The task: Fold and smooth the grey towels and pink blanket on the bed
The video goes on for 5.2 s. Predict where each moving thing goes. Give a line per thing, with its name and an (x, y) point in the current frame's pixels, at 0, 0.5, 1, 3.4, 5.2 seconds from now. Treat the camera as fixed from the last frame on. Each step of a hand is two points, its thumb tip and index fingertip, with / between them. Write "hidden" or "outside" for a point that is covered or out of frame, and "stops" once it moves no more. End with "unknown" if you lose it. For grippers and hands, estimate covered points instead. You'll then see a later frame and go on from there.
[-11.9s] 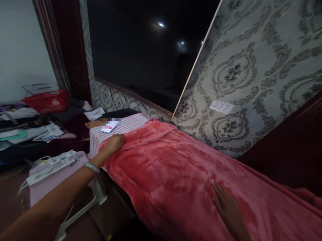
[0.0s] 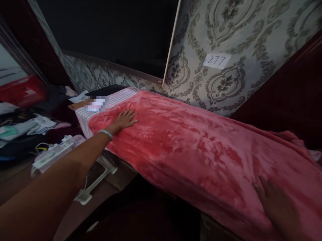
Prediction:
pink fleece blanket: (201, 149) (197, 147) (190, 140) (188, 134) (178, 131)
left hand: (136, 121)/(136, 113) (136, 121)/(138, 115) (172, 136)/(175, 127) unknown

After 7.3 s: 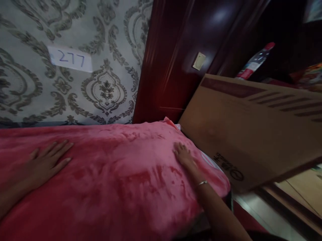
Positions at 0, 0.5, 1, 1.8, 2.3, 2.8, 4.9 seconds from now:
pink fleece blanket: (75, 177) (83, 172) (63, 191) (64, 225) (54, 236) (47, 234) (41, 208)
right hand: (174, 150)/(175, 144) (190, 164)/(190, 157) (205, 181)/(206, 170) (190, 193)/(187, 180) unknown

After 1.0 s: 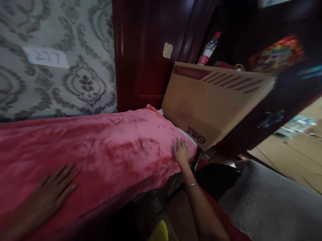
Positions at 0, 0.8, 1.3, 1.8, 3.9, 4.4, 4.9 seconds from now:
pink fleece blanket: (65, 157) (71, 176) (66, 182) (61, 180) (52, 167) (62, 161) (58, 171)
left hand: (68, 187)/(78, 171) outside outside/(1, 218) (4, 219)/(20, 193) (52, 176)/(56, 164) unknown
right hand: (174, 146)/(177, 139) (164, 155)/(164, 148) unknown

